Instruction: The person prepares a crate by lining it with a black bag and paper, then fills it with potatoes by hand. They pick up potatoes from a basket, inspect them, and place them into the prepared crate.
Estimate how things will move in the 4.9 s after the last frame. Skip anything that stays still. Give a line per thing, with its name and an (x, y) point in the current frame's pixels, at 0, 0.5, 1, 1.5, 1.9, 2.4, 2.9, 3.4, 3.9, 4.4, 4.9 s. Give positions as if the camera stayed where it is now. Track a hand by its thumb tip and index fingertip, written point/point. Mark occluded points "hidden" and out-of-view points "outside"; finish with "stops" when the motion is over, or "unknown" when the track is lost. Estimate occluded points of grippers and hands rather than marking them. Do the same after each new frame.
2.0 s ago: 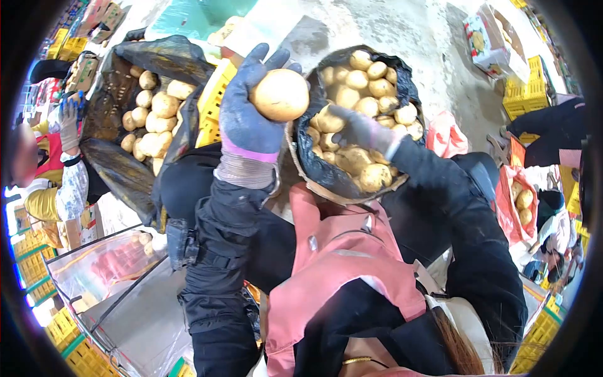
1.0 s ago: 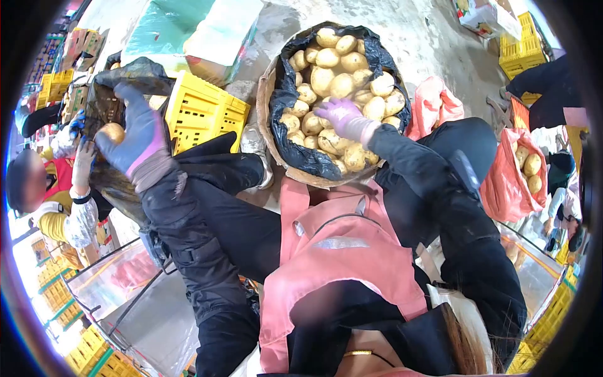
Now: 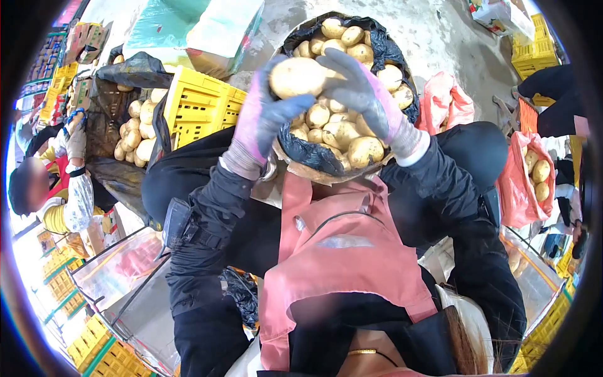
oval yellow potato: (298, 78) (295, 103) hidden hidden hidden hidden hidden hidden hidden hidden hidden
small yellow potato: hidden hidden hidden (339, 120) (299, 89) (241, 52) (187, 25) (187, 25) (187, 25) hidden hidden
large pale potato: hidden hidden hidden hidden hidden hidden (328, 79) (334, 86) (335, 86) (251, 42) (192, 23)
left hand: (313, 100)/(286, 62) (313, 129)/(289, 77) (129, 92)/(143, 67) (152, 81)/(158, 58) (135, 94)/(139, 69) (176, 63)/(182, 47) (205, 61)/(211, 42) (319, 82)/(312, 69) (335, 94)/(317, 65) outside (288, 102)/(274, 75)
right hand: (344, 97)/(331, 57) (311, 95)/(305, 73) (334, 132)/(335, 122) (327, 131)/(327, 114) (256, 12)/(257, 4) (317, 77)/(320, 73) (330, 80)/(334, 71) (366, 68)/(334, 71) (366, 67)/(342, 75) (332, 78)/(331, 65) (323, 103)/(316, 80)

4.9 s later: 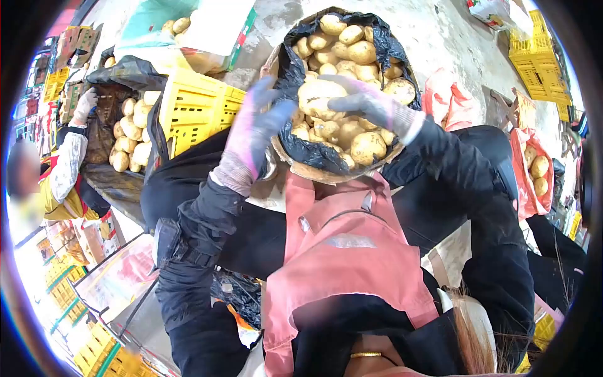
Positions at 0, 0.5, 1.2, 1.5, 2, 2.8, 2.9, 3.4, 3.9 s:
large oblong potato: (322, 98) (344, 101) (348, 100) (398, 111) (482, 129) (79, 125) (63, 193) hidden hidden
pink sack: (448, 99) (448, 99) (448, 99) (448, 99) (448, 99) (443, 112) (446, 126) (449, 129) (452, 132)
left hand: (297, 109)/(278, 79) (316, 94)/(318, 78) (324, 91)/(329, 73) (363, 89)/(365, 80) (490, 138)/(480, 108) (85, 97)/(101, 69) (83, 96)/(104, 64) (440, 368)/(473, 319) (435, 124)/(423, 98)
right hand: (330, 108)/(321, 82) (374, 84)/(347, 81) (375, 94)/(356, 78) (430, 98)/(397, 89) (499, 133)/(477, 130) (427, 111)/(433, 103) (422, 118)/(427, 106) (392, 139)/(392, 133) (420, 160)/(421, 159)

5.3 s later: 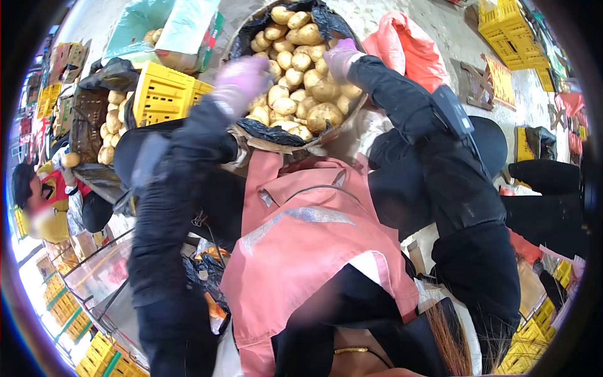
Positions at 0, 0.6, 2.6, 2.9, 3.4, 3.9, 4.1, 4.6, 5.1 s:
blemished oval potato: hidden hidden (358, 43) (365, 42) (370, 56) (355, 44) (343, 65) (344, 72) (310, 90)
yellow potato: hidden hidden hidden (326, 61) (352, 29) (338, 21) (319, 40) (101, 113) (226, 109)
yellow potato: hidden hidden hidden hidden (277, 30) (296, 42) (290, 34) (87, 72) (224, 68)
left hand: (271, 79)/(268, 70) (333, 133)/(321, 100) (324, 42)/(318, 38) (327, 55)/(325, 49) (289, 39)/(287, 39) (289, 44)/(295, 34) (270, 35)/(304, 29) (64, 91)/(104, 55) (191, 72)/(231, 63)
right hand: (338, 76)/(335, 62) (326, 33)/(316, 45) (362, 27)/(347, 26) (364, 29)/(350, 26) (360, 40)/(348, 31) (349, 22)/(336, 19) (321, 39)/(316, 29) (330, 63)/(314, 33) (287, 60)/(270, 57)

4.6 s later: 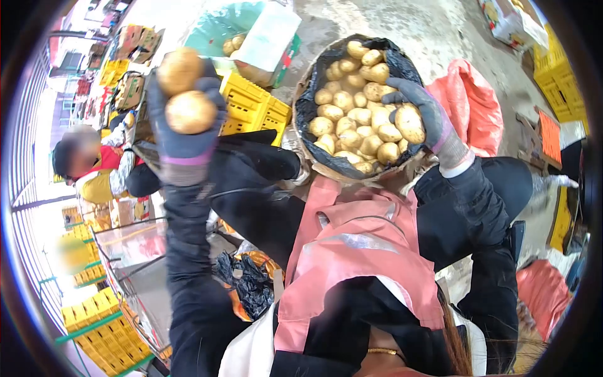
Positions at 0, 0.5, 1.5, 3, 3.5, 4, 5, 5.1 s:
blemished oval potato: (409, 123) (378, 135) (388, 136) (409, 137) (470, 112) hidden hidden hidden
yellow potato: (190, 112) (303, 136) hidden hidden hidden hidden hidden hidden
yellow potato: (180, 72) (307, 99) hidden hidden hidden hidden hidden hidden
yellow potato: hidden hidden (363, 105) (397, 103) (475, 101) hidden hidden hidden
yellow potato: hidden hidden hidden (371, 105) (363, 101) (268, 166) hidden hidden
left hand: (154, 82)/(198, 61) (276, 96)/(313, 96) (363, 120)/(365, 90) (364, 98)/(370, 87) (358, 85)/(372, 81) (277, 164)/(278, 129) (358, 146)/(357, 131) (359, 139)/(356, 127)
right hand: (398, 113)/(388, 82) (362, 105)/(348, 98) (375, 106)/(367, 98) (410, 99)/(389, 98) (481, 93)/(474, 91) (341, 97)/(336, 75) (411, 71)/(398, 67) (415, 76)/(403, 72)

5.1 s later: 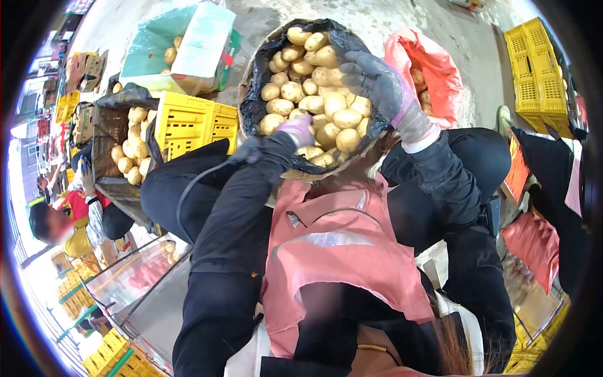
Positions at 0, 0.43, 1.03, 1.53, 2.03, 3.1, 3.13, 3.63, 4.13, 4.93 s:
oval yellow potato: hidden (354, 86) (339, 102) (305, 117) hidden hidden hidden hidden hidden hidden
round yellow potato: hidden hidden (302, 141) (212, 138) (133, 142) hidden hidden hidden hidden hidden
yellow potato: hidden hidden hidden hidden hidden hidden hidden (337, 102) (375, 103) (348, 134)
left hand: (314, 132)/(309, 118) (320, 108)/(320, 93) (315, 146)/(314, 115) (319, 136)/(304, 97) (115, 137)/(124, 116) (97, 323)/(95, 328) (91, 315)/(86, 317) (358, 127)/(353, 106) (331, 132)/(326, 113) (300, 127)/(292, 95)
right hand: (364, 60)/(349, 56) (361, 80)/(345, 75) (333, 116)/(337, 80) (320, 118)/(314, 101) (322, 87)/(309, 84) (339, 87)/(319, 81) (339, 84)/(318, 78) (380, 54)/(360, 44) (372, 86)/(356, 76) (331, 113)/(319, 95)

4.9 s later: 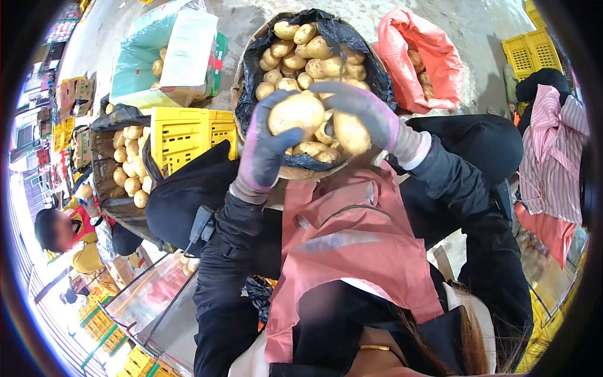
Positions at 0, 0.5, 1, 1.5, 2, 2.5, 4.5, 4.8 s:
yellow potato: (351, 130) (298, 170) hidden hidden hidden hidden hidden hidden
large yellow potato: hidden hidden hidden (309, 115) (303, 108) (293, 111) hidden hidden
left hand: (300, 129)/(286, 95) (279, 130)/(286, 109) (274, 108)/(279, 87) (321, 107)/(309, 98) (282, 112)/(290, 96) (259, 103)/(307, 109) (67, 282)/(59, 264) (314, 101)/(302, 86)
right hand: (330, 110)/(315, 91) (342, 79)/(323, 61) (392, 34)/(376, 22) (347, 83)/(337, 79) (316, 126)/(303, 84) (305, 116)/(306, 93) (408, 30)/(411, 27) outside

